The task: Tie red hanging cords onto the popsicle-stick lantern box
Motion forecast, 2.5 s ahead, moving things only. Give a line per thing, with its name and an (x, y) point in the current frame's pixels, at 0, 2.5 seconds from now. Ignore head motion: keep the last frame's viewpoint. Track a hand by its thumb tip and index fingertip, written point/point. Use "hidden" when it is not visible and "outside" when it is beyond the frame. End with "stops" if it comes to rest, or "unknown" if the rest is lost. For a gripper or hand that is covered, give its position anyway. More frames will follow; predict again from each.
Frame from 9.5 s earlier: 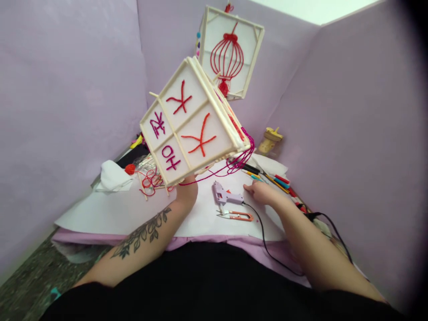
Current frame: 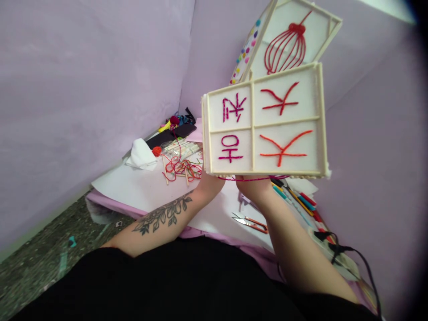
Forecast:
left hand: (233, 160)/(224, 153) (224, 161)/(226, 152)

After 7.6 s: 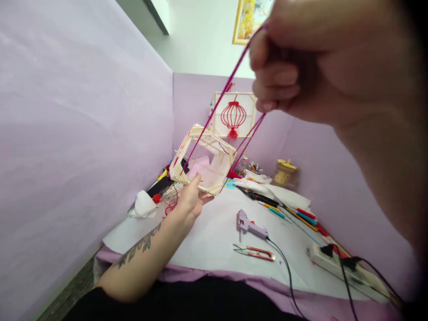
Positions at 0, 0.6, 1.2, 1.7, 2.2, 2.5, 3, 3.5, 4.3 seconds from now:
popsicle-stick lantern box with Chinese characters and red cords: (203, 160) (205, 189) (235, 185) (229, 182) (228, 183) (231, 184) (232, 189) (226, 195) (228, 191)
left hand: (201, 174)/(206, 174) (196, 200)/(205, 200) (198, 188)/(198, 185) (234, 119)/(234, 128) (231, 117)/(231, 118) (227, 128)/(227, 129) (235, 126)/(234, 131) (238, 119)/(235, 122) (232, 111)/(232, 109)
right hand: (251, 20)/(228, 58) (216, 89)/(220, 98) (238, 82)/(239, 87) (249, 77)/(246, 81) (243, 84)/(238, 89) (245, 83)/(237, 92) (245, 86)/(239, 95) (245, 97)/(245, 96) (237, 106)/(236, 104)

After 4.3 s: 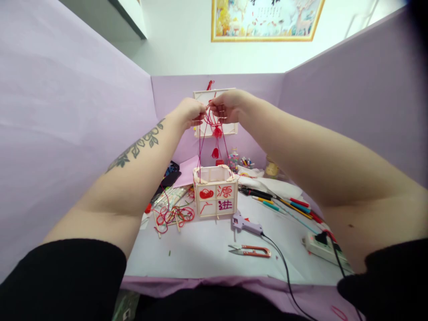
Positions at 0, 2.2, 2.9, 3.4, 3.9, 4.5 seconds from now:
popsicle-stick lantern box with Chinese characters and red cords: (216, 193) (202, 190) (201, 198) (199, 192) (214, 193) (215, 191)
left hand: (209, 111)/(208, 108) (212, 82)/(210, 74) (203, 88)/(194, 76) (207, 88)/(203, 71) unknown
right hand: (213, 105)/(211, 103) (204, 81)/(204, 94) (202, 85)/(196, 93) (205, 78)/(197, 87) (206, 91)/(201, 88) (217, 84)/(214, 84)

